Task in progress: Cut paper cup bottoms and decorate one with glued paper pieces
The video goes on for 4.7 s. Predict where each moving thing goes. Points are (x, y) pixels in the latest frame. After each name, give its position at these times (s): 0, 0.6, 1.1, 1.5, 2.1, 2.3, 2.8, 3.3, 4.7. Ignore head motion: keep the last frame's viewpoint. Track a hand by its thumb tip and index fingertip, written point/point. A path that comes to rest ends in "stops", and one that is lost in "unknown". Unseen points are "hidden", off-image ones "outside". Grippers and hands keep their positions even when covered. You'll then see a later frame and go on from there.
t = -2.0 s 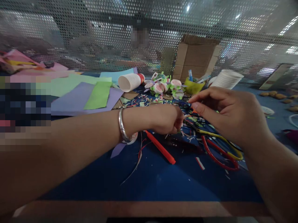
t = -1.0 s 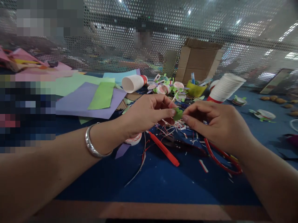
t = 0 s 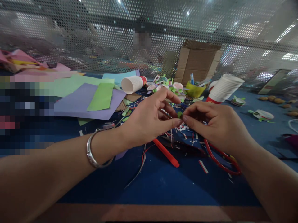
small green paper piece: (180, 115) (178, 117) (178, 119) (177, 118) (173, 124) (175, 123) (178, 121) (180, 123) (178, 113)
left hand: (184, 123)/(178, 105) (178, 123)/(179, 109) (189, 114)/(177, 118) (183, 112)/(177, 119) (180, 121)/(175, 127) (179, 121)/(176, 125) (175, 124)/(180, 123) (181, 124)/(177, 124) (179, 114)/(176, 118)
right hand: (183, 119)/(184, 122) (182, 119)/(181, 120) (183, 119)/(183, 122) (182, 120)/(183, 123) (180, 124)/(181, 129) (180, 122)/(183, 128) (183, 121)/(185, 126) (182, 123)/(183, 127) (182, 118)/(182, 120)

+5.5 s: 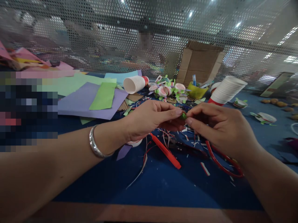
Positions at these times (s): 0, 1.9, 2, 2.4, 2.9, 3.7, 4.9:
small green paper piece: (183, 116) (179, 118) (179, 119) (180, 121) (179, 122) (179, 121) (174, 143)
left hand: (184, 112)/(187, 120) (176, 118)/(175, 122) (176, 120)/(175, 123) (178, 122)/(175, 126) (177, 122)/(175, 126) (179, 121)/(175, 125) (183, 125)/(183, 117)
right hand: (188, 119)/(188, 123) (220, 118)/(221, 116) (220, 119)/(221, 116) (220, 119)/(219, 117) (219, 118)/(219, 115) (217, 114)/(217, 114) (183, 123)/(184, 122)

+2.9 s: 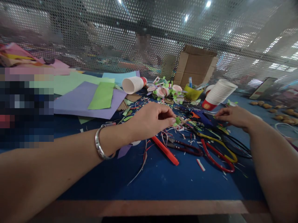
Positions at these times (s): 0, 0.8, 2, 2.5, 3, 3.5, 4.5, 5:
small green paper piece: (178, 121) (178, 120) (173, 141) stops
left hand: (176, 121)/(173, 125) (177, 120)/(174, 124) (182, 124)/(181, 117) (175, 122)/(176, 118) (177, 120)/(176, 117) (177, 124)/(177, 117) (178, 123)/(177, 114) (177, 122)/(184, 114)
right hand: (213, 118)/(213, 116) (212, 114)/(211, 114) (182, 122)/(182, 121) (181, 124)/(180, 121) (184, 121)/(181, 122) (182, 122)/(180, 121) (181, 123)/(180, 124) (181, 124)/(182, 126)

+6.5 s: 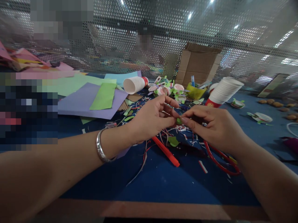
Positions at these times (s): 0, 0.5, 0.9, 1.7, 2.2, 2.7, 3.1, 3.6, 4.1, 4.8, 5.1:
paper cup bottom with red grid and purple tabs: (135, 144) (135, 144) (135, 144) (135, 144) (135, 144) (129, 137) (130, 143) (142, 113) (146, 109) (147, 114) (148, 114)
blue hot glue gun: hidden hidden hidden (204, 116) (204, 116) (211, 107) (231, 87) (244, 77) (227, 90) (205, 106) (204, 107)
small green paper piece: (179, 121) (177, 120) (177, 128) (173, 141) stops
left hand: (178, 122)/(177, 108) (175, 123)/(176, 109) (175, 129)/(176, 116) (170, 103)/(171, 101) (144, 123)/(142, 115) (135, 138)/(125, 128) (128, 150)/(120, 145) (144, 121)/(147, 114) (146, 111)/(146, 109) (145, 112)/(147, 111) (145, 114)/(149, 112)
right hand: (182, 120)/(182, 124) (180, 122)/(179, 126) (181, 127)/(180, 132) (211, 98)/(211, 101) (197, 118)/(207, 124) (207, 102)/(208, 109) (228, 87)/(229, 95) (246, 77)/(237, 88) (216, 100)/(218, 109) (190, 121)/(192, 126) unknown

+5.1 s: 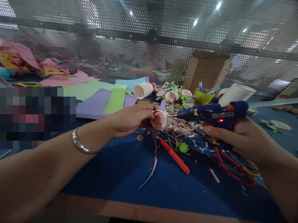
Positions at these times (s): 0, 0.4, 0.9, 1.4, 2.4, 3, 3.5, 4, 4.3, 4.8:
paper cup bottom with red grid and purple tabs: (160, 120) (160, 120) (159, 120) (159, 119) hidden (160, 113) (160, 113) (161, 114) (160, 114) (159, 120)

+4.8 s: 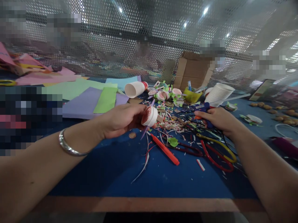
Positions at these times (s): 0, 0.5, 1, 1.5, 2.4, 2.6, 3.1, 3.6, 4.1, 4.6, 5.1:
paper cup bottom with red grid and purple tabs: (149, 116) (151, 120) (152, 121) (158, 123) (161, 129) (161, 128) (156, 120) (153, 116) (154, 118) (155, 118) (153, 123)
small green paper piece: (174, 141) (174, 141) (175, 137) (170, 138) (168, 142) (167, 142) (163, 131) (162, 124) (162, 127) (159, 129) (150, 133)
left hand: (149, 112)/(148, 119) (149, 117)/(147, 123) (150, 119)/(147, 123) (155, 120)/(151, 128) (159, 127)/(156, 134) (159, 128)/(156, 133) (157, 118)/(158, 121) (153, 113)/(155, 114) (154, 115)/(157, 113) (155, 116)/(158, 117) (157, 119)/(157, 122)
right hand: (193, 112)/(205, 123) (177, 130)/(181, 131) (177, 136)/(180, 139) (172, 135)/(175, 139) (170, 138)/(172, 140) (170, 138)/(171, 140) (174, 131)/(177, 135) (173, 141)/(176, 141) (173, 142)/(175, 143) (176, 140)/(173, 143) (176, 138)/(171, 138)

